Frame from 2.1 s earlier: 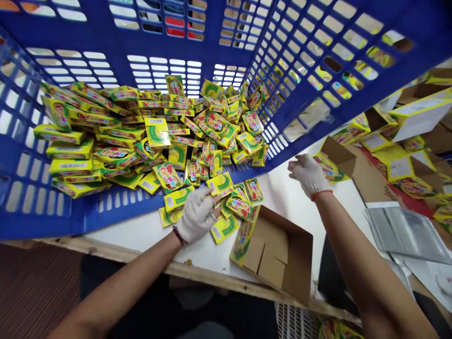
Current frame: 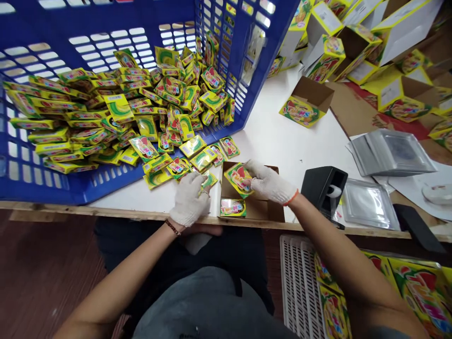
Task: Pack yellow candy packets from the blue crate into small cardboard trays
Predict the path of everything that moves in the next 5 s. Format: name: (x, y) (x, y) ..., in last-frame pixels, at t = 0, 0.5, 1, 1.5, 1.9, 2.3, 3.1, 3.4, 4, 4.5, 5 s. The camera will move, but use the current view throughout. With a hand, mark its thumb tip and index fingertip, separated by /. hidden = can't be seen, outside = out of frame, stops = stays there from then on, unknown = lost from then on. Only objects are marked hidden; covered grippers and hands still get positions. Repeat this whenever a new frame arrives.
yellow candy packet: (239, 179) (229, 191) stops
yellow candy packet: (208, 182) (199, 180) (242, 168) (225, 177) (230, 175) stops
yellow candy packet: hidden hidden hidden hidden hidden (243, 177) (251, 210) stops
yellow candy packet: (179, 168) (179, 168) (179, 168) (179, 168) (179, 168) (179, 168) (187, 169) (230, 186) (242, 191) (248, 194) (248, 194)
left hand: (211, 189)/(210, 180) (192, 181)/(196, 180) (253, 215)/(246, 209) (260, 233)/(248, 220) (181, 175)/(183, 172) (243, 211)/(244, 199) (188, 178)/(188, 173) (214, 206)/(222, 192) (236, 220)/(240, 220) (223, 192)/(223, 194) (203, 169)/(201, 158)
right hand: (239, 182)/(233, 173) (232, 189)/(230, 190) (243, 172)/(235, 161) (226, 177)/(223, 174) (241, 170)/(232, 167) (248, 180)/(241, 178) (250, 209)/(248, 203) (234, 172)/(227, 168) unknown

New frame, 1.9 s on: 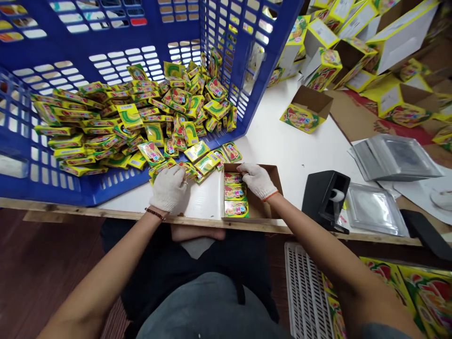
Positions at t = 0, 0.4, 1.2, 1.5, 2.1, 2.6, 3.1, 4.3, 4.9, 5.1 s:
yellow candy packet: hidden (246, 179) (254, 213) stops
yellow candy packet: (184, 170) (184, 170) (192, 172) (232, 186) (244, 193) (249, 196) stops
yellow candy packet: hidden hidden (209, 161) (209, 161) (209, 161) (209, 161) (212, 158) hidden (248, 182) (248, 182)
left hand: (185, 178)/(188, 175) (246, 213)/(247, 201) (192, 180)/(193, 175) (217, 207)/(225, 193) (240, 222)/(243, 222) (226, 194)/(226, 196) (207, 172)/(205, 162) (259, 201)/(264, 186) (233, 178)/(234, 176) (202, 176)/(196, 166)
right hand: (244, 173)/(235, 170) (251, 182)/(244, 180) (253, 211)/(251, 206) (237, 174)/(230, 171) unknown

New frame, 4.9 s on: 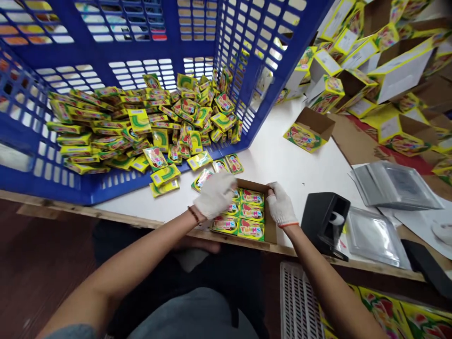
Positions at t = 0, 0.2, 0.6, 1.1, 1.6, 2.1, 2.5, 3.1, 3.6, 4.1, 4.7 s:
yellow candy packet: (203, 179) (205, 178) (237, 198) (218, 222) stops
yellow candy packet: (165, 175) (165, 175) (165, 175) (170, 173) (230, 186) (219, 202) stops
yellow candy packet: (165, 187) (165, 187) (165, 187) (165, 187) (174, 188) (182, 189) (224, 184) (222, 187) stops
yellow candy packet: (199, 160) (199, 160) (199, 160) (199, 160) (199, 160) (199, 160) (199, 160) (199, 160) (204, 159) (215, 180) (248, 212)
left hand: (235, 191)/(236, 189) (204, 185)/(199, 174) (206, 199)/(201, 179) (163, 177)/(164, 176) (203, 196)/(202, 185) (187, 198)/(178, 181) (221, 199)/(223, 176) (236, 227)/(227, 221) (199, 169)/(199, 164) (202, 183)/(204, 184) (227, 236)/(226, 232)
right hand: (270, 190)/(265, 186) (269, 187)/(268, 180) (232, 203)/(230, 191) (222, 224)/(222, 218) (231, 192)/(226, 181) (221, 200)/(219, 200) (237, 181)/(230, 167) (230, 188)/(225, 186) (235, 192)/(225, 189) (234, 199)/(233, 184) (246, 204)/(236, 198)

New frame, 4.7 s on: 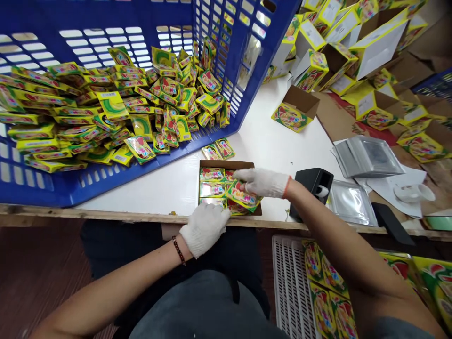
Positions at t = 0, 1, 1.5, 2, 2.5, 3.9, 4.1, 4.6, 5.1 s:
yellow candy packet: (242, 195) (228, 210) (234, 210) stops
yellow candy packet: hidden hidden (210, 161) (238, 187) (233, 191) hidden hidden hidden (232, 194)
yellow candy packet: (140, 149) (129, 152) (144, 173) (144, 173) (150, 175) (226, 177) (226, 178) hidden hidden
left hand: (224, 220)/(222, 217) (166, 153)/(155, 143) (205, 181)/(200, 160) (200, 178)/(198, 169) (167, 184)/(149, 170) (247, 217)/(236, 206) (246, 217)/(237, 206) (247, 217)/(237, 208) (187, 169)/(188, 163)
right hand: (240, 187)/(229, 182) (232, 213)/(230, 211) (229, 152)/(227, 148) (241, 182)/(234, 179) (235, 190)/(231, 185) (237, 175)/(233, 172) (236, 182)/(232, 180) (238, 181)/(232, 177) (226, 179)/(224, 181)

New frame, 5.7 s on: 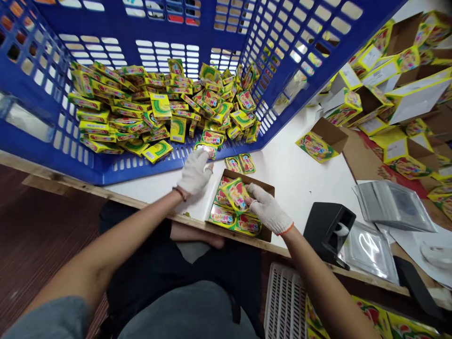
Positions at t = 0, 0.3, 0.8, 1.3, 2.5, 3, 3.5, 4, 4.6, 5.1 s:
yellow candy packet: (237, 195) (222, 218) stops
yellow candy packet: (206, 151) (210, 153) (225, 178) (224, 199) hidden (223, 199) (223, 199) hidden hidden hidden
yellow candy packet: (157, 151) (157, 151) (157, 151) (164, 152) (226, 182) (227, 182) (227, 182) (227, 182) (227, 182) hidden
yellow candy packet: (213, 137) (213, 137) (213, 137) (213, 137) (213, 137) (216, 139) (243, 172) (243, 217) (246, 224) (246, 224)
yellow candy packet: (234, 164) (234, 164) (234, 164) (234, 164) (234, 164) (234, 164) (234, 164) (234, 164) (237, 167) (257, 165)
left hand: (212, 168)/(213, 159) (206, 159)/(206, 151) (224, 188)/(217, 167) (169, 158)/(159, 155) (223, 180)/(227, 183) (210, 146)/(214, 137) (229, 177)/(236, 167) (233, 214)/(233, 215) (232, 168)/(237, 166) (256, 165)/(251, 164)
right hand: (243, 200)/(237, 192) (230, 214)/(226, 214) (233, 194)/(228, 190) (228, 193)/(224, 192) (228, 184)/(225, 183) (239, 193)/(238, 188) (253, 179)/(247, 163) (251, 218)/(245, 213) (246, 217)/(245, 218) (260, 174)/(255, 166)

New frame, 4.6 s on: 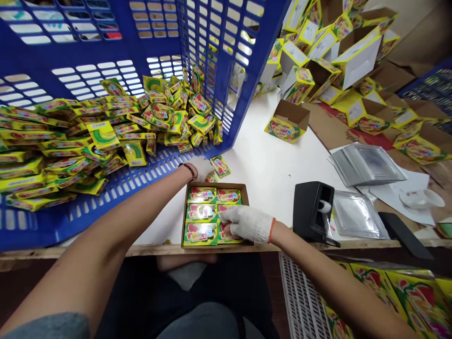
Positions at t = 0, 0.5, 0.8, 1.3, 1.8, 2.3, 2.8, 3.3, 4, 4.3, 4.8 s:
yellow candy packet: (210, 175) (223, 173) (216, 196) (201, 196) (201, 196) (201, 196) (201, 196) (201, 196) (201, 196) (201, 196) hidden
yellow candy packet: (220, 167) (220, 167) (220, 167) (224, 169) (229, 157) (227, 182) (230, 195) (228, 197) (226, 199) hidden hidden
yellow candy packet: hidden hidden hidden hidden (105, 137) (105, 137) (105, 137) (105, 137) (89, 138) (91, 148) (179, 205)
yellow candy packet: hidden hidden hidden hidden hidden hidden hidden hidden hidden (152, 163) (133, 189)
left hand: (205, 178)/(210, 174) (217, 176)/(215, 174) (211, 191)/(212, 190) (220, 171)/(225, 167) (231, 163)/(222, 158) (232, 188)/(230, 185) (224, 231)/(221, 223) (240, 214)/(245, 200) (141, 148)/(141, 135) (142, 166)/(148, 160) (159, 200)/(158, 179)
right hand: (228, 229)/(227, 230) (226, 182)/(221, 174) (238, 203)/(232, 200) (234, 214)/(234, 216) (236, 179)/(236, 163) (236, 188)/(231, 176) (235, 189)/(231, 189) (244, 186)/(235, 185) (210, 172)/(205, 172) (191, 179)/(188, 180) (190, 203)/(185, 189)

